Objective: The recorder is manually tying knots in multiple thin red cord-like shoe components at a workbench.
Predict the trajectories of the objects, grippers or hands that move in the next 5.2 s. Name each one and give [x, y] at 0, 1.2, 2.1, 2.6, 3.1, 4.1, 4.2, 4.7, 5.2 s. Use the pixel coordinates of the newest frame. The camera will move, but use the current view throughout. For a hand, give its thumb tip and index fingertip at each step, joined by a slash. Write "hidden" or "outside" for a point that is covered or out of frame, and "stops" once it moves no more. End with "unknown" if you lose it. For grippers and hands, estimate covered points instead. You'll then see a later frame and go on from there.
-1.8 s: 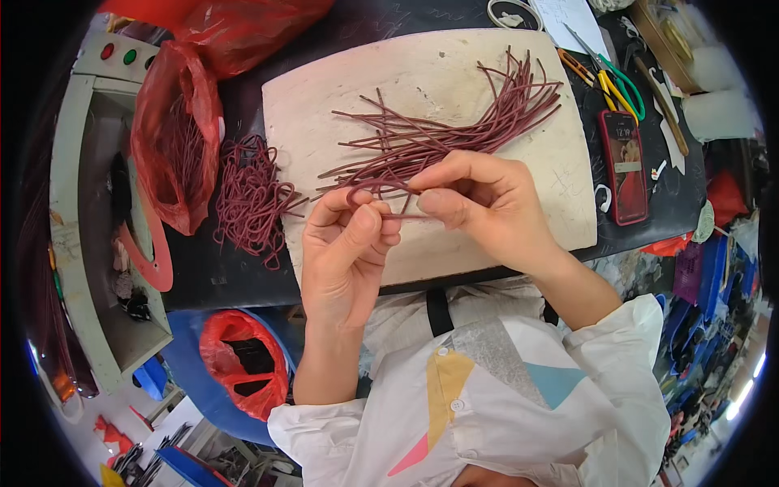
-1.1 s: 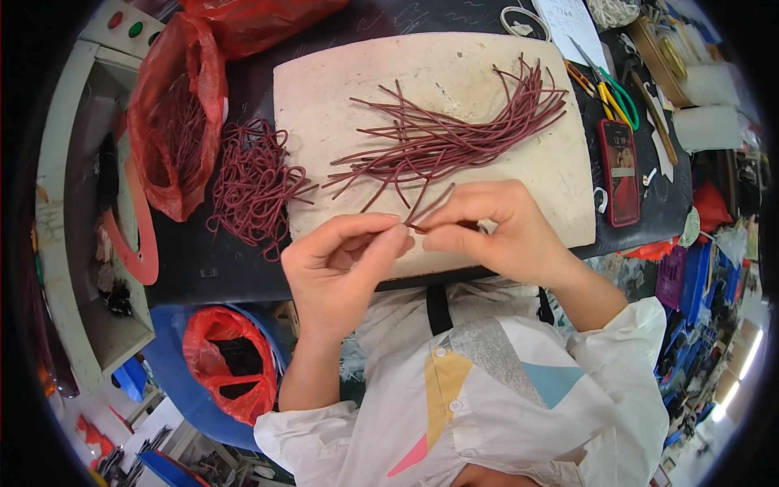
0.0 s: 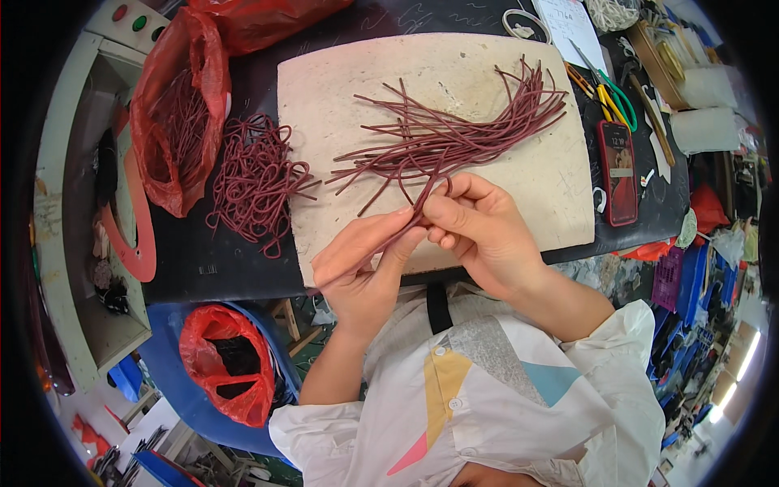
thin dark red cord: [419, 215] [409, 231] [413, 234] [418, 231] [413, 241] [406, 226] [399, 223] stops
left hand: [413, 233]/[405, 211] [411, 244]/[415, 229] [402, 254]/[403, 246] [401, 247]/[403, 235] [398, 240]/[400, 231] [393, 231]/[390, 218] [391, 230]/[386, 215] [383, 232]/[390, 218] [369, 221]/[379, 217]
right hand: [441, 199]/[441, 200] [416, 222]/[411, 216] [435, 238]/[439, 232] [437, 215]/[435, 198] [432, 228]/[424, 204] [423, 225]/[422, 211] [419, 233]/[417, 218] [429, 239]/[427, 230] [424, 239]/[425, 229]

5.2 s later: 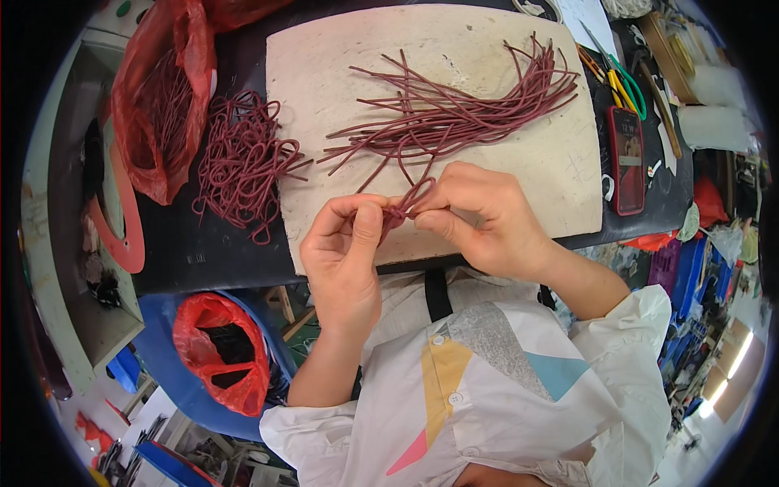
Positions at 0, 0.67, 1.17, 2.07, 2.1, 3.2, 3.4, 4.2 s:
thin dark red cord: [398, 213] [416, 223] [414, 227] [416, 226] [416, 225] [428, 234] [421, 231] [413, 225]
left hand: [366, 205]/[377, 200] [399, 228]/[390, 212] [402, 229]/[398, 216] [403, 235]/[400, 204] [402, 236]/[398, 203] [414, 244]/[423, 236] [404, 246]/[412, 225] [394, 234]/[412, 230]
right hand: [426, 224]/[427, 214] [431, 223]/[429, 198] [434, 222]/[438, 211] [431, 214]/[422, 206] [432, 213]/[424, 209] [430, 214]/[426, 224] [425, 235]/[420, 225] [428, 224]/[420, 226]

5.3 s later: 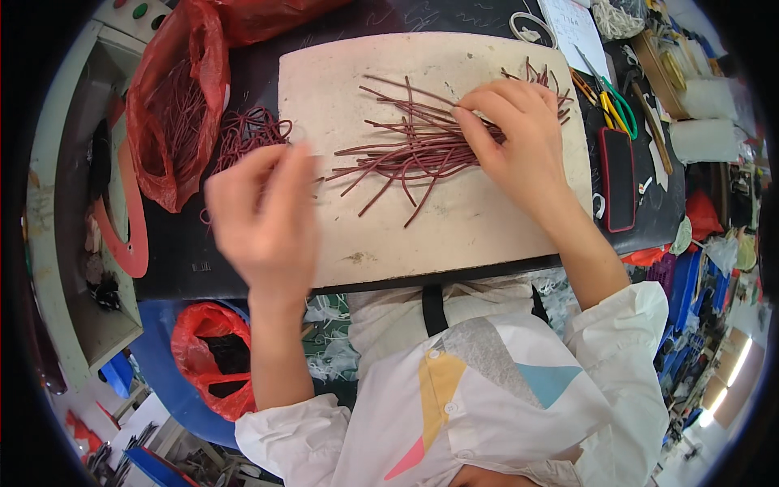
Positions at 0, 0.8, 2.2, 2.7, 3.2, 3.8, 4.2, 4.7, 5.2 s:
thin dark red cord: hidden [404, 179] [408, 201] [378, 234] [377, 201] [410, 233] [416, 257] [405, 222] [413, 228]
left hand: [308, 164]/[304, 145] [382, 179]/[366, 155] [398, 219]/[389, 193] [428, 253]/[429, 241] [356, 215]/[357, 197] [401, 231]/[402, 219] [402, 245]/[393, 231] [361, 232]/[363, 222] [400, 253]/[403, 235]
right hand: [468, 119]/[471, 115] [421, 196]/[415, 178] [432, 205]/[436, 196] [397, 231]/[380, 186] [428, 229]/[418, 211] [415, 225]/[408, 222] [431, 244]/[415, 235] [442, 218]/[441, 210] [429, 219]/[422, 199]

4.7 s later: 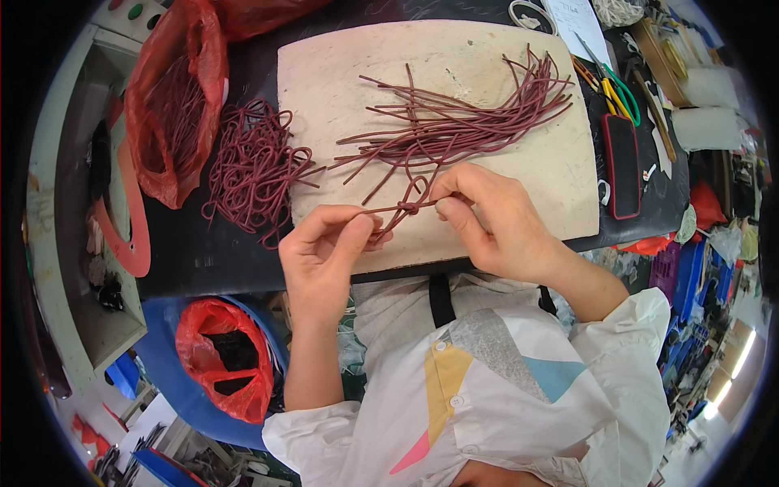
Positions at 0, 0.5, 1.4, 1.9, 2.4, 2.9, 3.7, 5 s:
thin dark red cord: [410, 208] [419, 214] [408, 225] [399, 223] [387, 221] [373, 224] [393, 238] [412, 220]
left hand: [365, 220]/[367, 210] [406, 240]/[408, 221] [393, 225]/[393, 211] [383, 219]/[389, 206] [362, 214]/[368, 205] [333, 213]/[344, 214] [406, 240]/[410, 231] [399, 247]/[408, 221]
right hand: [448, 204]/[446, 196] [435, 204]/[428, 185] [435, 214]/[425, 198] [421, 230]/[422, 218] [418, 230]/[415, 221] [412, 235]/[415, 228] [423, 222]/[427, 217] [415, 231]/[412, 220]

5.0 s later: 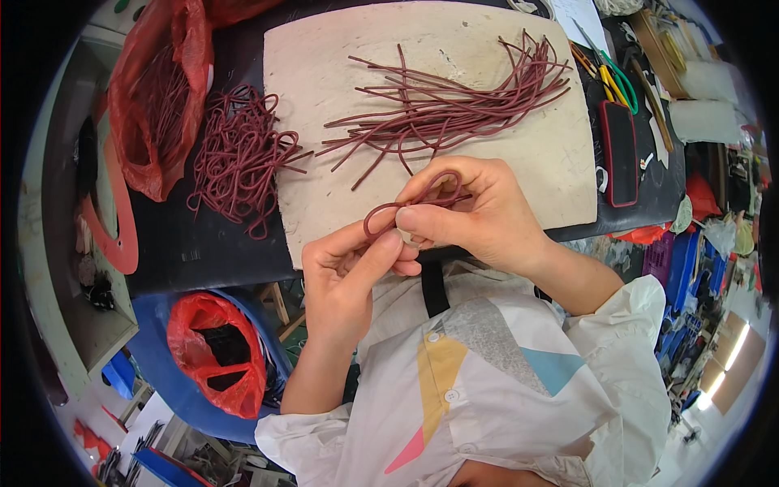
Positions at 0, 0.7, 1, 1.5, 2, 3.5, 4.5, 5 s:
thin dark red cord: [404, 206] [406, 206] [405, 216] [405, 211] [419, 200] [412, 222] hidden hidden
pile of knotted dark red cords: [240, 156] [240, 156] [240, 156] [240, 156] [240, 156] [240, 156] [239, 131] [228, 133]
left hand: [391, 234]/[400, 207] [388, 238]/[394, 213] [367, 217]/[391, 221] [382, 219]/[383, 207] [385, 220]/[386, 197] [394, 240]/[390, 211] [264, 148]/[236, 113] [376, 143]/[377, 113]
right hand: [408, 217]/[405, 206] [406, 213]/[399, 209] [420, 196]/[409, 205] [408, 231]/[407, 211] [437, 173]/[431, 182] [413, 227]/[401, 226] [445, 100]/[451, 96] [423, 132]/[424, 115]

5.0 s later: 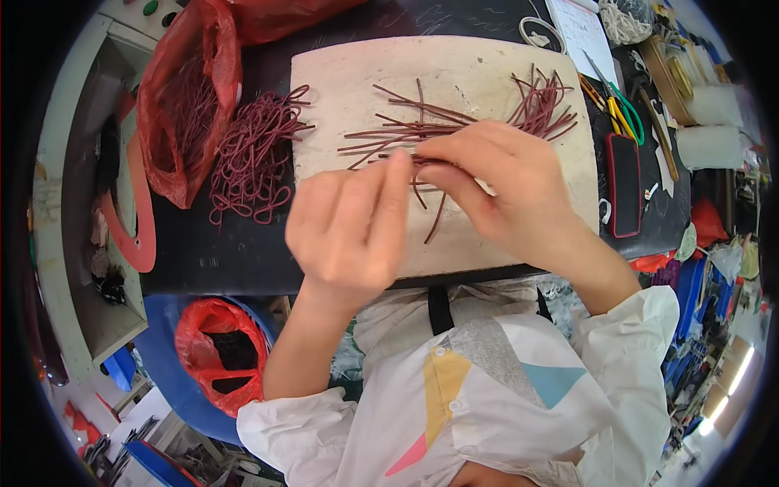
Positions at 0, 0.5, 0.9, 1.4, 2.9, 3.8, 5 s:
thin dark red cord: [416, 161] [409, 181] [424, 201] [403, 186] [422, 235] [431, 248] [420, 233]
left hand: [395, 177]/[398, 151] [376, 188]/[375, 175] [410, 215]/[407, 185] [385, 212]/[376, 193] [417, 244]/[419, 229] [415, 249]/[414, 236] [404, 240]/[404, 223]
right hand: [437, 169]/[438, 155] [432, 198]/[425, 171] [443, 205]/[434, 194] [471, 209]/[477, 198] [425, 217]/[418, 214] [438, 242]/[432, 230] [439, 222]/[433, 206]

